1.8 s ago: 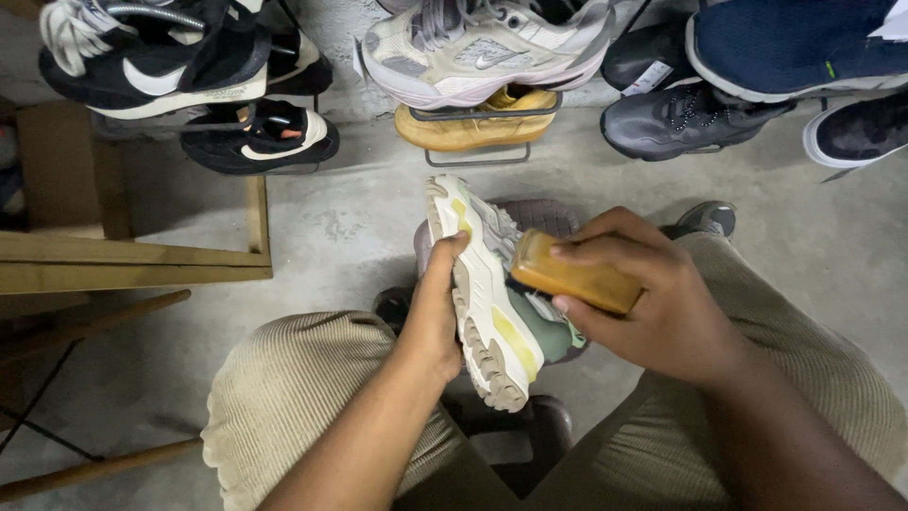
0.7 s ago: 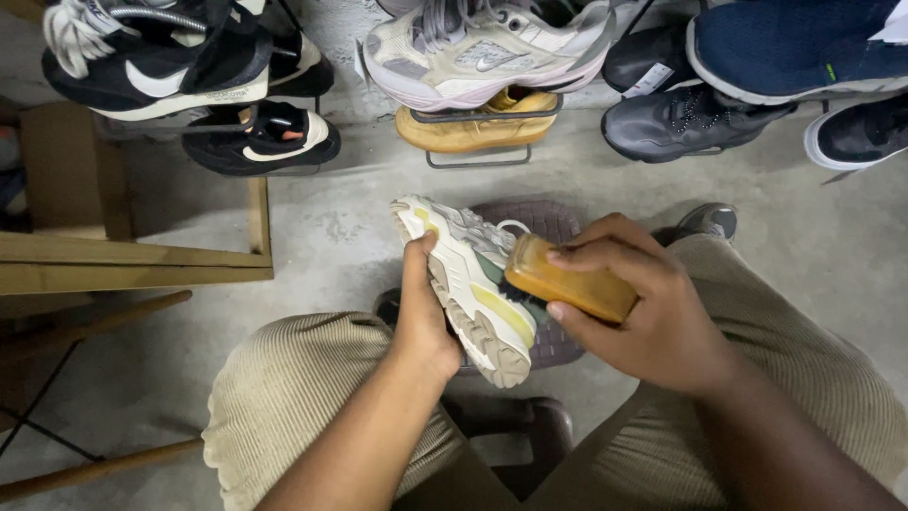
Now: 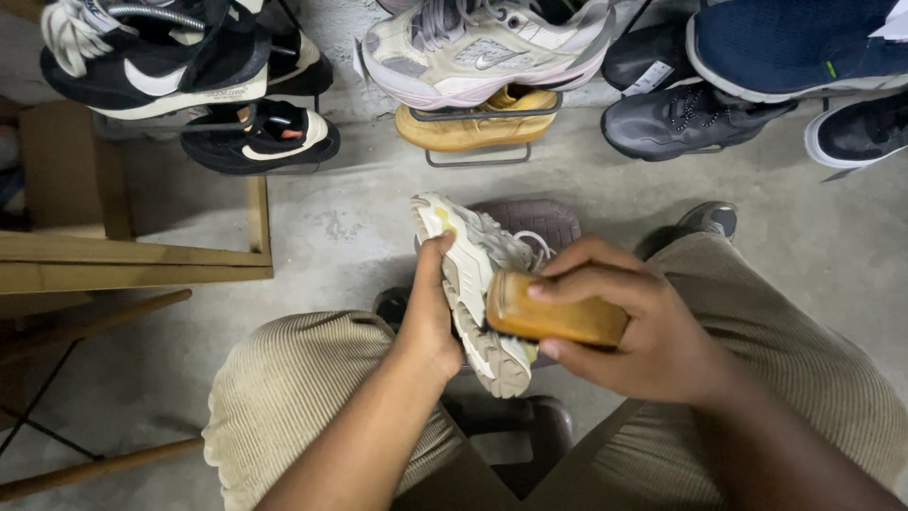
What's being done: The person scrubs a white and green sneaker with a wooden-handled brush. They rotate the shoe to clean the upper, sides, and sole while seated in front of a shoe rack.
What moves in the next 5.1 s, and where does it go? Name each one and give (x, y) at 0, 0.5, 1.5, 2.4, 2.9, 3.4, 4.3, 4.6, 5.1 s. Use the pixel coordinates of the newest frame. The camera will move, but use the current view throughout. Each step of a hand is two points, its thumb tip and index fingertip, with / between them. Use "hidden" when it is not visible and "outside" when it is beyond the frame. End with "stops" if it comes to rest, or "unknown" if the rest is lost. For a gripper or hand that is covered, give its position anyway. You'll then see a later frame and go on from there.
white and green sneaker: (474, 288) (471, 288) (471, 283) (480, 272) (486, 299) (487, 292) (487, 289) stops
wooden-handled shoe brush: (556, 311) (561, 307) (560, 315) (566, 287) (578, 313) (560, 339) (543, 299) (533, 302) (530, 304)
left hand: (450, 234)/(492, 240) (442, 232)/(489, 236) (438, 234)/(489, 226) (457, 233)/(487, 221) (476, 237)/(523, 259) (476, 233)/(524, 263) (477, 227)/(525, 260) (483, 230)/(521, 266) (482, 231)/(507, 238)
right hand: (540, 346)/(531, 294) (544, 343)/(539, 290) (543, 354)/(537, 301) (549, 320)/(555, 269) (572, 356)/(558, 300) (555, 381)/(534, 336) (530, 336)/(521, 288) (522, 332)/(517, 287) (520, 339)/(514, 292)

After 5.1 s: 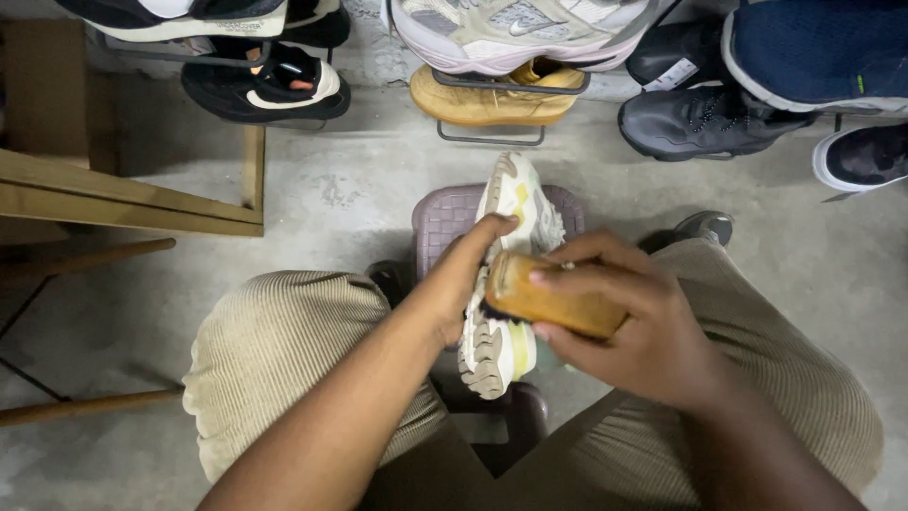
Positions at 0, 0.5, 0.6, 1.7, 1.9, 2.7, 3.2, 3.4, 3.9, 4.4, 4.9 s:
white and green sneaker: (508, 275) (498, 257) (499, 255) (462, 240) (461, 239) (460, 233) (470, 227) (467, 225) (452, 225) (454, 224) (461, 236)
wooden-handled shoe brush: (553, 297) (566, 304) (569, 300) (575, 276) (572, 284) (578, 267) (575, 267) (579, 272) (585, 269) (585, 261) (594, 256)
left hand: (508, 217)/(525, 228) (481, 200)/(518, 228) (476, 197)/(517, 226) (420, 198)/(471, 183) (416, 199)/(464, 182) (417, 198)/(461, 174) (446, 202)/(456, 190) (437, 200)/(465, 179) (416, 196)/(447, 175) (416, 195)/(446, 174) (407, 201)/(451, 176)
right hand: (537, 330)/(541, 283) (549, 343)/(547, 289) (551, 341)/(550, 289) (551, 309)/(565, 256) (548, 318)/(565, 261) (555, 289)/(573, 244) (553, 293)/(569, 246) (555, 297)/(568, 248) (559, 296)/(576, 247) (560, 288)/(579, 239) (569, 281)/(595, 233)

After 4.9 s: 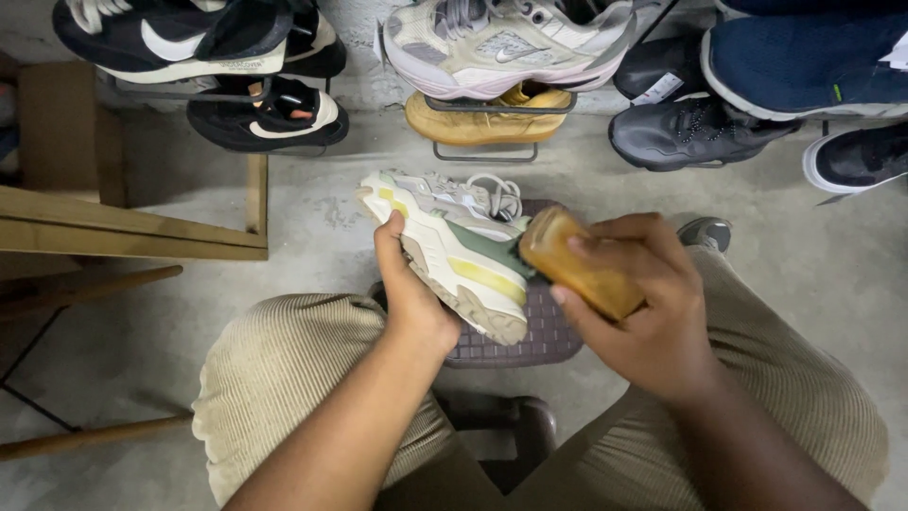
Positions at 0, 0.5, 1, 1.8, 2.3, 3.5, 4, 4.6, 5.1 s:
white and green sneaker: (454, 250) (456, 254) (451, 237) (472, 232) (486, 248) (481, 234) (481, 245) (484, 257) (477, 244)
wooden-handled shoe brush: (580, 264) (582, 261) (573, 269) (524, 347) (540, 254) (508, 340) (539, 301) (545, 239) (514, 326)
left hand: (400, 218)/(442, 192) (404, 218)/(454, 197) (414, 215)/(436, 196) (446, 215)/(456, 204) (472, 226)/(464, 205) (453, 214)/(481, 210) (453, 214)/(486, 202) (455, 213)/(476, 209) (455, 208)/(490, 203)
right hand: (558, 290)/(579, 242) (556, 283)/(580, 241) (551, 295)/(566, 249) (533, 380)/(516, 364) (566, 268)/(549, 235) (486, 368)/(480, 355) (531, 329)/(531, 293) (577, 262)/(557, 213) (500, 358)/(490, 339)

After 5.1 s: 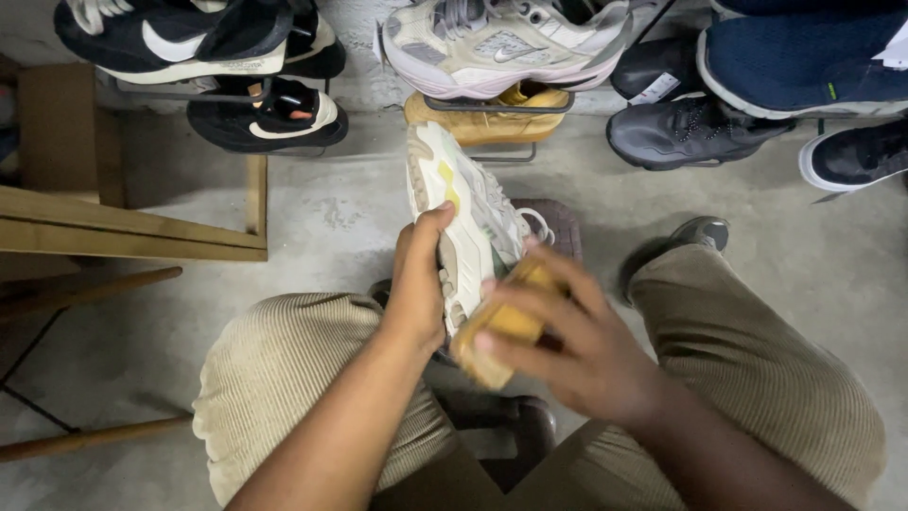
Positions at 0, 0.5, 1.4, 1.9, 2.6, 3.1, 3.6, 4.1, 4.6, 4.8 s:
white and green sneaker: (471, 241) (471, 241) (460, 239) (469, 257) (467, 257) (460, 245) (458, 247) (454, 249) (458, 234) (455, 244)
wooden-handled shoe brush: (508, 321) (516, 326) (500, 337) (535, 257) (533, 249) (510, 314) (529, 284) (532, 249) (494, 343) (521, 280)
left hand: (449, 205)/(484, 200) (449, 209)/(484, 210) (428, 202)/(485, 205) (434, 204)/(477, 197) (432, 205)/(476, 199) (426, 203)/(479, 204) (430, 201)/(471, 192) (415, 199)/(466, 189) (422, 197)/(483, 205) (428, 199)/(473, 199)
right hand: (494, 354)/(484, 334) (492, 358)/(494, 329) (481, 376)/(469, 370) (567, 261)/(546, 232) (593, 261)/(543, 226) (490, 356)/(484, 334) (534, 283)/(525, 272) (592, 270)/(534, 227) (474, 378)/(465, 384) (535, 292)/(500, 281)

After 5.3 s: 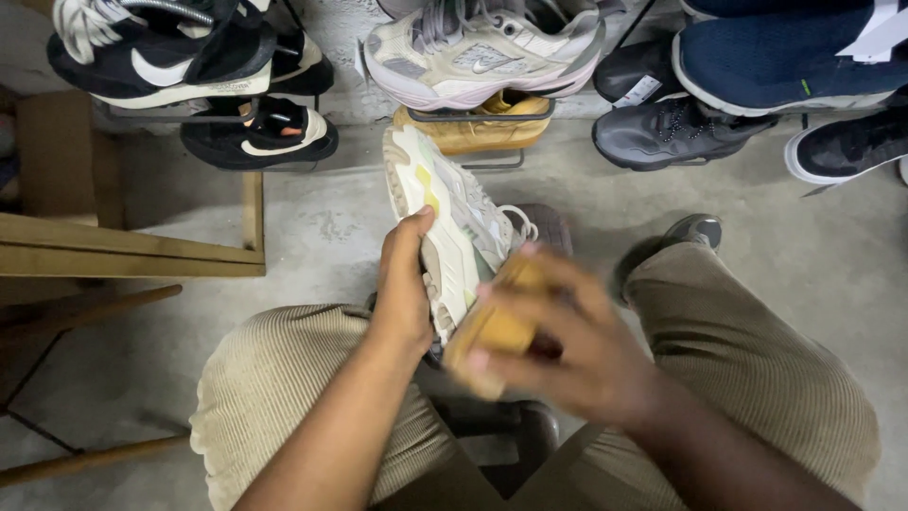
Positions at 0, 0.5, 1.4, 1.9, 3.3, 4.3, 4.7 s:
white and green sneaker: (454, 238) (455, 252) (463, 255) (461, 236) (458, 254) (460, 259) (466, 275)
wooden-handled shoe brush: (499, 324) (511, 248) (523, 239) (491, 323) (512, 306) (490, 348) (539, 225)
left hand: (427, 214)/(455, 207) (433, 217)/(432, 215) (438, 224)/(439, 214) (438, 221)/(443, 211) (422, 215)/(470, 210) (421, 217)/(481, 224) (424, 205)/(471, 220)
right hand: (476, 365)/(478, 348) (563, 266)/(515, 226) (581, 266)/(536, 213) (470, 367)/(464, 343) (500, 339)/(491, 325) (471, 380)/(458, 382) (576, 244)/(555, 203)

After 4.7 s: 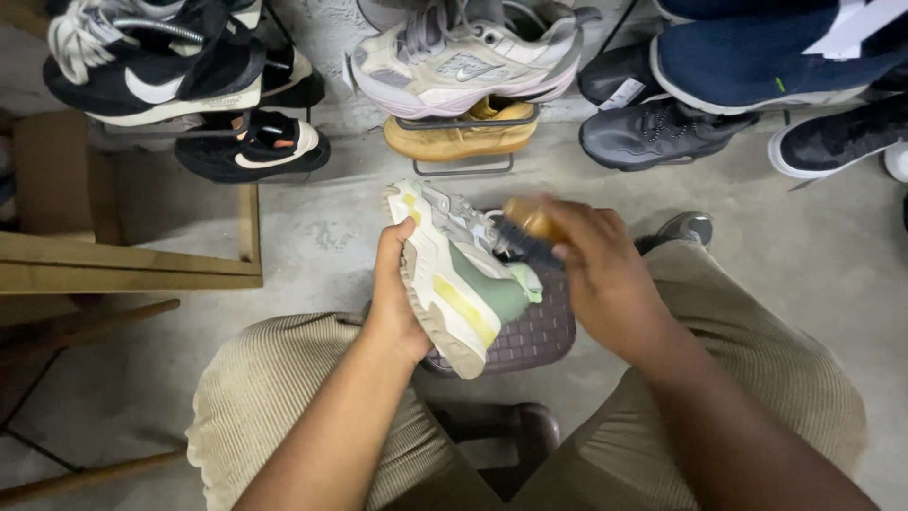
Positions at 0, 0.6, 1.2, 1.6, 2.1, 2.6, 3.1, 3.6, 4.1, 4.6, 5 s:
white and green sneaker: (457, 277) (468, 275) (502, 277) (509, 314) (548, 319) (539, 330) (538, 331) (527, 308) (519, 293) (512, 291) (509, 282)
wooden-handled shoe brush: (528, 227) (531, 227) (538, 219) (537, 245) (581, 226) (587, 248) (579, 254) (582, 258) (581, 255) (576, 255) (580, 247)
left hand: (414, 209)/(462, 223) (428, 246)/(496, 263) (474, 273)/(471, 314) (503, 270)/(506, 267) (535, 281)/(535, 288) (534, 291)/(551, 272) (520, 293)/(557, 281) (526, 258)/(549, 256) (525, 239)/(539, 245) (521, 232)/(537, 242) (518, 225)/(530, 226)
right hand: (564, 246)/(543, 205) (515, 261)/(531, 210) (518, 248)/(525, 199) (524, 283)/(516, 222) (562, 267)/(566, 206) (577, 288)/(563, 227) (569, 282)/(561, 245) (575, 295)/(555, 259) (574, 293)/(555, 242) (570, 294)/(551, 243) (569, 286)/(553, 236)

